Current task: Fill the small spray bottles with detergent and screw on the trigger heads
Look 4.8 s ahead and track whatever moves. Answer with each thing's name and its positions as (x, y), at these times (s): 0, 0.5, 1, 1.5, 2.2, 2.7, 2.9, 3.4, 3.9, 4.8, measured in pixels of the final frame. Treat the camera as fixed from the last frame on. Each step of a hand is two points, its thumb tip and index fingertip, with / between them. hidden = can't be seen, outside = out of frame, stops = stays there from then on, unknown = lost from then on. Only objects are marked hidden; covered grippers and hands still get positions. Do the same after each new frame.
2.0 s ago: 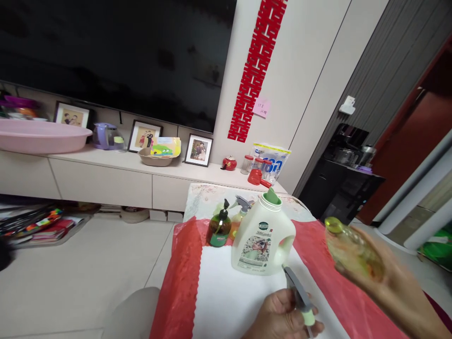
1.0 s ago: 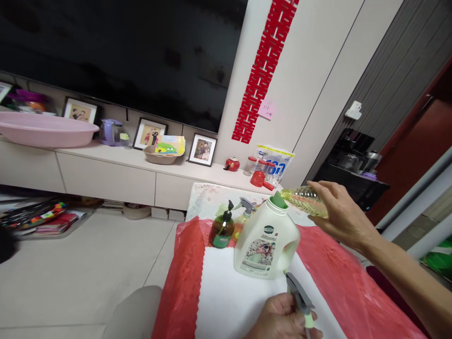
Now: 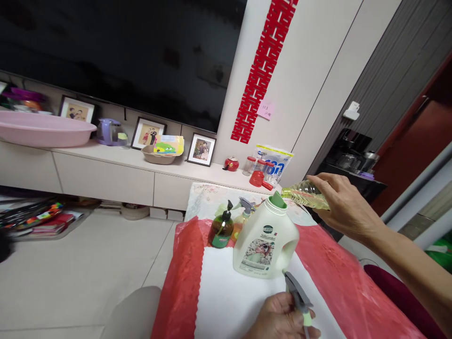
clear yellow ribbed spray bottle: (307, 195) (307, 193) (303, 190) (300, 187) (328, 229) outside outside outside outside outside
grey trigger head with tube: (299, 295) (299, 294) (298, 292) (295, 288) (291, 283) (281, 270) (276, 267) (299, 288) (300, 290) (281, 275)
left hand: (304, 318)/(306, 304) (304, 318)/(307, 304) (304, 315)/(306, 304) (299, 306)/(303, 298) (301, 302)/(300, 287) (296, 288)/(288, 267) (290, 283)/(282, 262) (315, 308)/(307, 289) (314, 309)/(309, 294) (294, 287)/(290, 281)
right hand: (319, 200)/(309, 180) (324, 197)/(308, 177) (323, 191)/(303, 175) (318, 186)/(299, 174) (319, 240)/(322, 208) outside outside outside outside/(342, 335) outside/(338, 334)

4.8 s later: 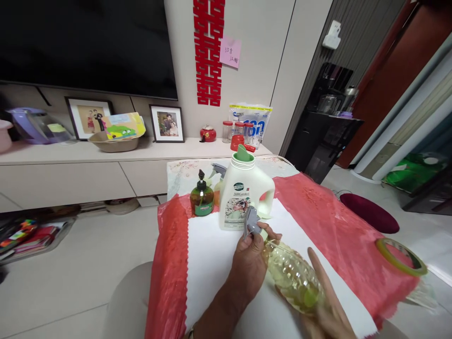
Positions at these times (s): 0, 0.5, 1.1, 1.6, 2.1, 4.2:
clear yellow ribbed spray bottle: (293, 277) (291, 274) (301, 291) (279, 195) (266, 192) (279, 182)
grey trigger head with tube: (253, 224) (255, 224) (285, 239) (284, 170) (267, 169) (278, 156)
left hand: (263, 231)/(262, 226) (267, 236)/(269, 228) (291, 266)/(292, 243) (290, 277)/(292, 266) (286, 280)/(290, 266) unknown
right hand: (320, 290)/(308, 252) (300, 298)/(310, 257) (300, 306)/(296, 248) (275, 191)/(277, 183) (265, 188)/(263, 183) (276, 181)/(274, 180)

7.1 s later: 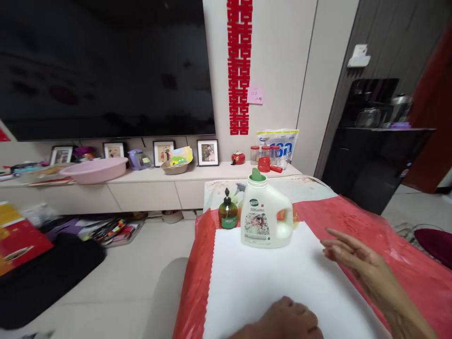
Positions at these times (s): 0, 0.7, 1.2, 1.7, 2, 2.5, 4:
clear yellow ribbed spray bottle: (291, 218) (291, 218) (291, 218) (291, 218) (291, 218) (291, 218) (314, 225)
right hand: (334, 247)/(328, 232) (320, 246)/(314, 249) (278, 281)/(273, 289) (309, 268)/(305, 304) (299, 258)/(300, 296) (299, 256)/(296, 293) (316, 218)/(316, 214)

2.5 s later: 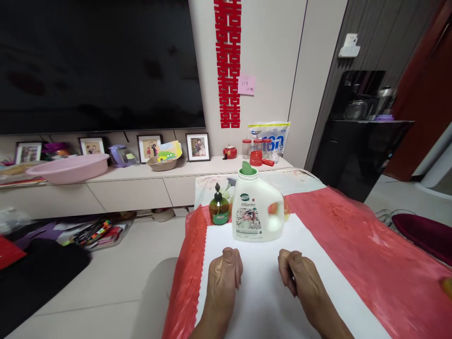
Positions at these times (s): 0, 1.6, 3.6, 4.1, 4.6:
clear yellow ribbed spray bottle: (282, 208) (304, 217) hidden (275, 282) (258, 259)
grey trigger head with tube: hidden (302, 185) (216, 224) (228, 238) (228, 238)
left hand: (231, 246)/(236, 286) (264, 273)/(269, 273) (216, 232)/(214, 230) (271, 286)/(256, 239) (266, 275)/(254, 240)
right hand: (289, 251)/(287, 286) (306, 210)/(306, 206) unknown

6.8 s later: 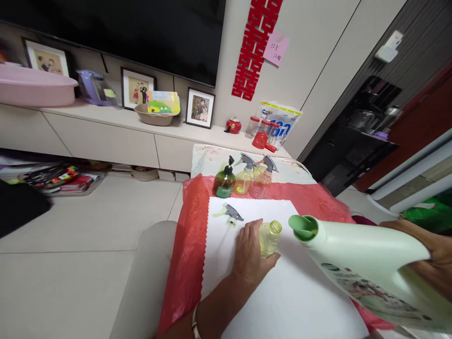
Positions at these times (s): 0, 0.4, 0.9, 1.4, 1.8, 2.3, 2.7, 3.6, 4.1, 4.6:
clear yellow ribbed spray bottle: (268, 239) (263, 234) (249, 224) stops
white detergent jug with green spout: (374, 268) (364, 260) (332, 241) (325, 233) (324, 231) (325, 229) stops
left hand: (272, 254)/(263, 221) (265, 246)/(257, 217) (248, 232)/(241, 210) stops
right hand: (396, 253)/(376, 230) (393, 245)/(373, 228) (358, 226)/(341, 214) (346, 218)/(333, 209) (347, 217)/(332, 209) (350, 218)/(336, 208) (349, 215)/(337, 208) (354, 214)/(341, 208) unknown

